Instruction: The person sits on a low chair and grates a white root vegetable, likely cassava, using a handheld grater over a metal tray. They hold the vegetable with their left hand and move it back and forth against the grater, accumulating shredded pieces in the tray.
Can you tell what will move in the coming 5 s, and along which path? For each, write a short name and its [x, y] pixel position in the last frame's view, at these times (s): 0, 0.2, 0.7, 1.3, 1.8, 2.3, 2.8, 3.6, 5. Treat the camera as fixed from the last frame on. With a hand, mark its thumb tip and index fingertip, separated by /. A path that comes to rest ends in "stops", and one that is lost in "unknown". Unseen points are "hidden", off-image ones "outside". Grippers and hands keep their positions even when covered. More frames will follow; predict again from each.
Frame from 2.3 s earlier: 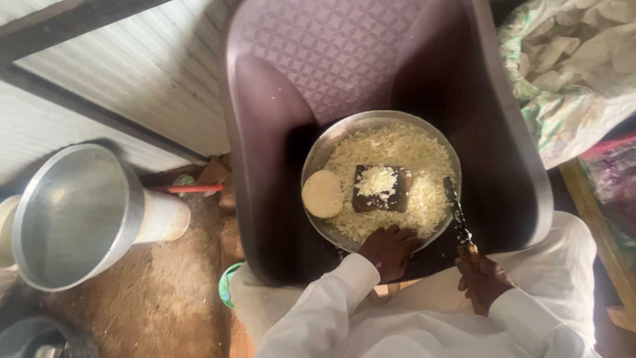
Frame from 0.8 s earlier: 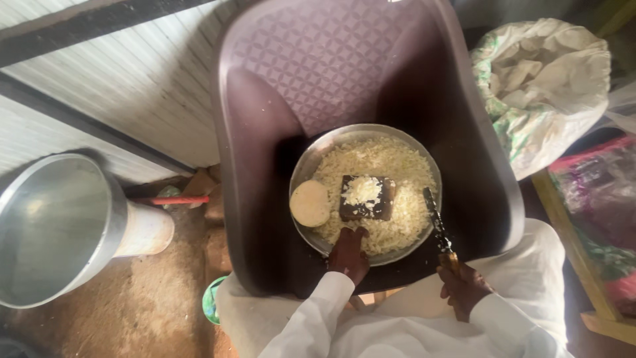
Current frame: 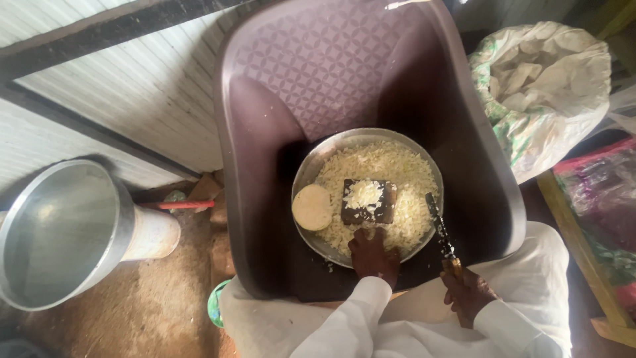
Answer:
knife with dark blade and wooden handle: [446, 248] [446, 246] [444, 245] [450, 246] [451, 245] [455, 245] [464, 248] [450, 247] [450, 246]
left hand: [396, 253]/[382, 231] [383, 255]/[382, 241] [371, 247]/[366, 233] [398, 253]/[367, 232] [379, 247]/[374, 236] [398, 252]/[372, 234] [378, 254]/[381, 239] [368, 261]/[349, 230] [352, 254]/[362, 239]
right hand: [443, 277]/[442, 274] [443, 275]/[442, 276] [441, 275]/[441, 273] [446, 275]/[443, 276] [446, 273]/[444, 269] [450, 275]/[448, 274] [456, 277]/[455, 274] [446, 276]/[445, 275] [446, 275]/[447, 274]

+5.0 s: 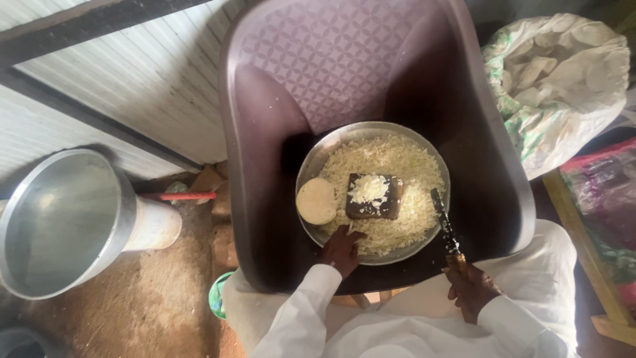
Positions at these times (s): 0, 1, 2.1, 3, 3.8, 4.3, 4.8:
knife with dark blade and wooden handle: [451, 243] [444, 240] [453, 244] [424, 231] [407, 219] [394, 211] [389, 210]
left hand: [353, 250]/[364, 235] [352, 252]/[358, 237] [377, 199]/[387, 187] [374, 203]/[387, 187] [373, 204]/[376, 177] [374, 177]/[365, 168] [371, 177]/[367, 165]
right hand: [447, 272]/[447, 270] [442, 272]/[443, 270] [448, 273]/[448, 275] [422, 257]/[424, 248] [403, 239]/[401, 237] [391, 232]/[394, 230] [386, 231]/[387, 226]

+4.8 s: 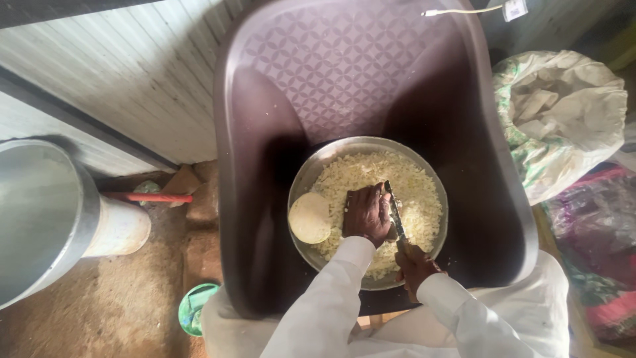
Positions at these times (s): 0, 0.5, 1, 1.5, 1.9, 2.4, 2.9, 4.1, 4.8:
knife with dark blade and wooden handle: [400, 233] [404, 246] [393, 239] [396, 242] [393, 241] [393, 243] [389, 241] [386, 242] [387, 246]
left hand: [389, 198]/[384, 184] [397, 196]/[375, 178] [395, 197]/[371, 172] [390, 196]/[367, 172] [389, 193]/[363, 171] [386, 190]/[358, 171] [381, 186]/[355, 170] [374, 181]/[348, 167] [373, 182]/[345, 167]
right hand: [397, 255]/[397, 249] [404, 270]/[414, 267] [389, 260]/[403, 260] [396, 262]/[405, 262] [391, 257]/[403, 258] [395, 264]/[406, 263] [389, 259]/[400, 258] [390, 261]/[393, 263] [389, 266]/[398, 266]

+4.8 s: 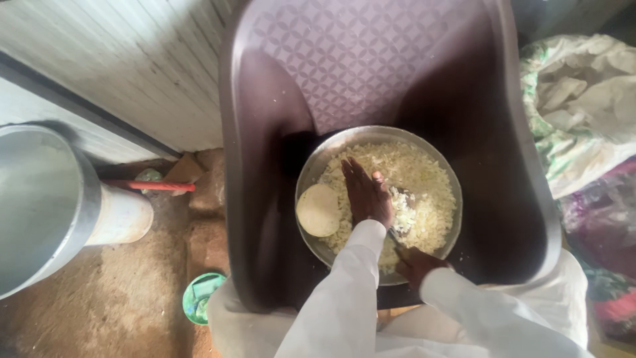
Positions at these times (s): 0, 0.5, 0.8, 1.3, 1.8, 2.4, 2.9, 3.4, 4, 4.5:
knife with dark blade and wooden handle: [393, 236] [396, 234] [426, 248] [461, 255] [418, 226] [398, 229] [396, 228] [394, 229] [395, 226] [396, 223]
left hand: [379, 169]/[350, 153] [375, 169]/[351, 154] [394, 175]/[393, 168] [424, 217]/[416, 190] [389, 198]/[391, 172] [395, 180]/[371, 158] [389, 173]/[361, 153] [384, 168]/[355, 152] [378, 164]/[348, 152] [375, 165]/[345, 154]
right hand: [393, 256]/[403, 256] [405, 263]/[411, 260] [447, 290]/[448, 281] [473, 297]/[473, 285] [416, 252]/[412, 250] [397, 246]/[407, 248] [394, 244]/[404, 244] [391, 246]/[401, 242] [404, 253]/[409, 254] [407, 256]/[411, 260]

